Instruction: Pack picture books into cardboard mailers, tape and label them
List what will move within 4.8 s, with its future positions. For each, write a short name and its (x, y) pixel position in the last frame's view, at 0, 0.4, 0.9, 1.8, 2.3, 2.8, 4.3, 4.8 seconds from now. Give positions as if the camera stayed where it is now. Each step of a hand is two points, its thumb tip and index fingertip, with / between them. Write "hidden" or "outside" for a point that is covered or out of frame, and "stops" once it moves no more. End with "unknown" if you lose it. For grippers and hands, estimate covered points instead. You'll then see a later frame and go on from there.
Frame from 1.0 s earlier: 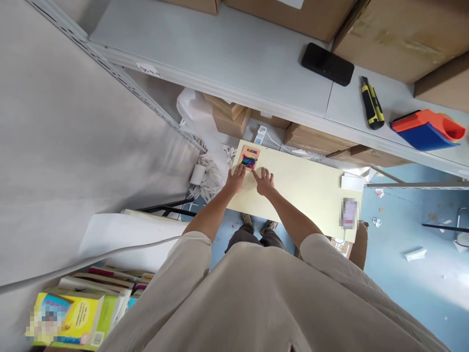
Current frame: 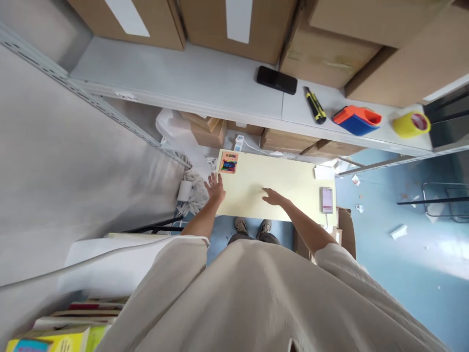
orange and blue tape dispenser: (357, 120) (357, 120) (352, 119) (319, 187) (310, 196) (311, 196) (315, 201) (315, 201)
left hand: (227, 192)/(220, 174) (254, 188)/(253, 172) (269, 200)/(270, 191) (280, 204)/(282, 198) (270, 209)/(271, 202) (264, 206)/(266, 199) (211, 265)/(209, 255) (186, 279)/(186, 268)
right hand: (264, 197)/(262, 188) (327, 162)/(325, 153) (351, 126)/(354, 116) (316, 195)/(318, 195) (306, 202)/(307, 203) (311, 199)/(312, 200) (226, 234)/(225, 236) (194, 256)/(192, 254)

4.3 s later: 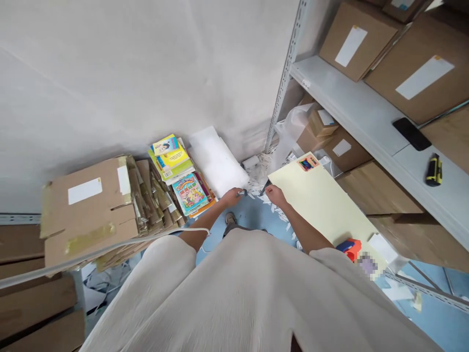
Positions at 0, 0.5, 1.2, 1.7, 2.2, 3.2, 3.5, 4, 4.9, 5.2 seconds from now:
small orange picture book: (308, 162) (308, 162) (308, 162) (308, 162) (308, 162) (308, 162) (308, 162) (308, 162) (307, 160) (310, 172)
white foam wrapping sheet: (223, 168) (223, 168) (219, 167) (230, 169) (278, 182) (308, 199) (307, 198) stops
left hand: (242, 196)/(244, 191) (221, 190)/(225, 186) (219, 188)/(224, 186) (234, 183)/(240, 178) (270, 189)/(275, 184) (287, 200)/(292, 197) (287, 195)/(292, 195) (290, 175)/(298, 168) (287, 175)/(299, 165) (288, 175)/(298, 163)
right hand: (267, 191)/(264, 192) (236, 184)/(235, 183) (230, 178)/(230, 176) (257, 178)/(257, 177) (305, 195)/(303, 193) (310, 215)/(309, 210) (309, 213)/(308, 209) (306, 176)/(306, 178) (303, 168)/(305, 170) unknown

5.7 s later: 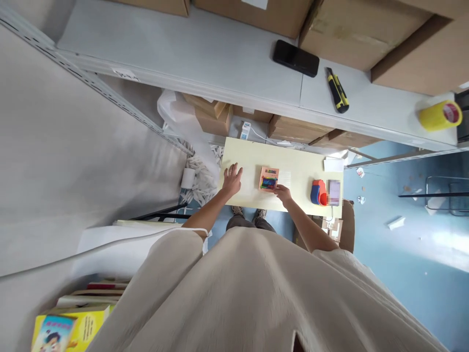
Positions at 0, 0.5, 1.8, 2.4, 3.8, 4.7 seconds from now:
small orange picture book: (269, 178) (271, 183) (271, 183) (269, 183) (259, 177) (265, 181)
white foam wrapping sheet: (264, 182) (264, 182) (273, 178) (274, 177) (258, 176) (264, 177)
left hand: (238, 183)/(242, 169) (259, 197)/(266, 188) (262, 194)/(267, 184) (262, 192)/(266, 182) (257, 186)/(257, 185) (259, 191)/(261, 184)
right hand: (273, 188)/(274, 187) (274, 192)/(273, 191) (283, 191)/(283, 187) (271, 195)/(269, 188) (266, 179)/(263, 185) (269, 184)/(272, 182)

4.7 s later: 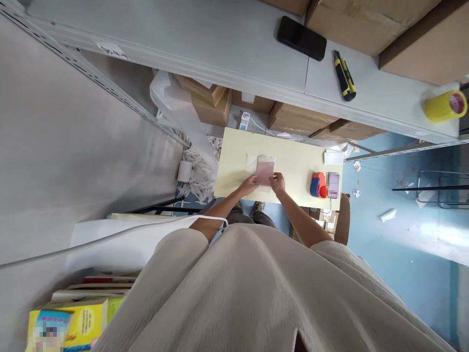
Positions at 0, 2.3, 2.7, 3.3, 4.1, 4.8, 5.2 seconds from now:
small orange picture book: (265, 173) (234, 150) (233, 148) (243, 153) stops
white foam wrapping sheet: (264, 169) (235, 148) (234, 147) (243, 151) stops
left hand: (258, 184)/(260, 177) (232, 167)/(233, 155) (232, 171)/(233, 162) (242, 203)/(241, 193) (181, 318)/(170, 310) outside outside
right hand: (269, 177)/(272, 174) (238, 158)/(241, 156) (248, 163)/(249, 162) (258, 189)/(256, 186) (186, 294)/(186, 287) outside outside

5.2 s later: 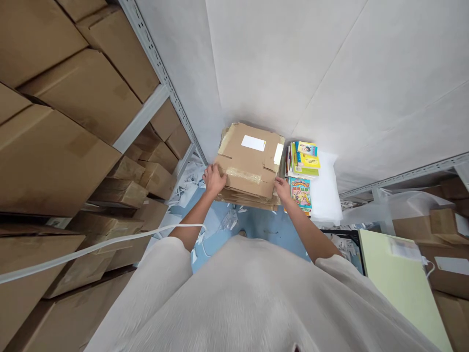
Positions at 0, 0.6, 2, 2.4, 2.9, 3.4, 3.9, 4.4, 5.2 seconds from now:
flat brown cardboard mailer: (249, 159) (250, 157) (248, 156) (248, 150) (252, 148) (266, 140) (338, 173) (419, 268) (464, 312)
left hand: (225, 175)/(219, 164) (218, 166)/(218, 159) (244, 183)/(250, 175) (245, 173)/(253, 168) (247, 175)/(259, 165) (264, 175)/(274, 164) (322, 204)/(332, 194) (395, 286)/(402, 279) (419, 286)/(426, 300)
right hand: (272, 181)/(272, 178) (274, 180)/(274, 176) (276, 175)/(276, 173) (265, 178)/(265, 168) (275, 173)/(267, 161) (286, 175)/(280, 158) (337, 212)/(339, 193) (401, 300)/(406, 281) (427, 318)/(439, 310)

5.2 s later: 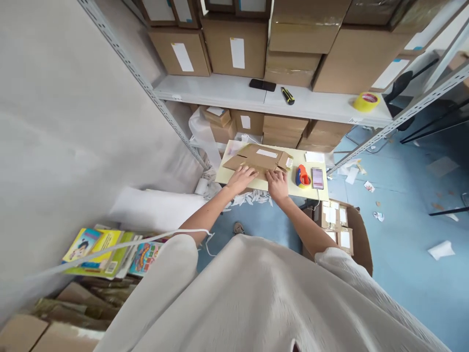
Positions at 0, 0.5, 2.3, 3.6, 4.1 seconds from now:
flat brown cardboard mailer: (260, 160) (251, 159) (249, 162) (265, 157) (264, 162)
left hand: (248, 178)/(259, 174) (226, 172)/(236, 170) (223, 167)/(222, 164) (240, 157)/(240, 152) (240, 159)/(241, 152)
right hand: (268, 181)/(263, 169) (240, 179)/(242, 173) (272, 159)/(273, 159) unknown

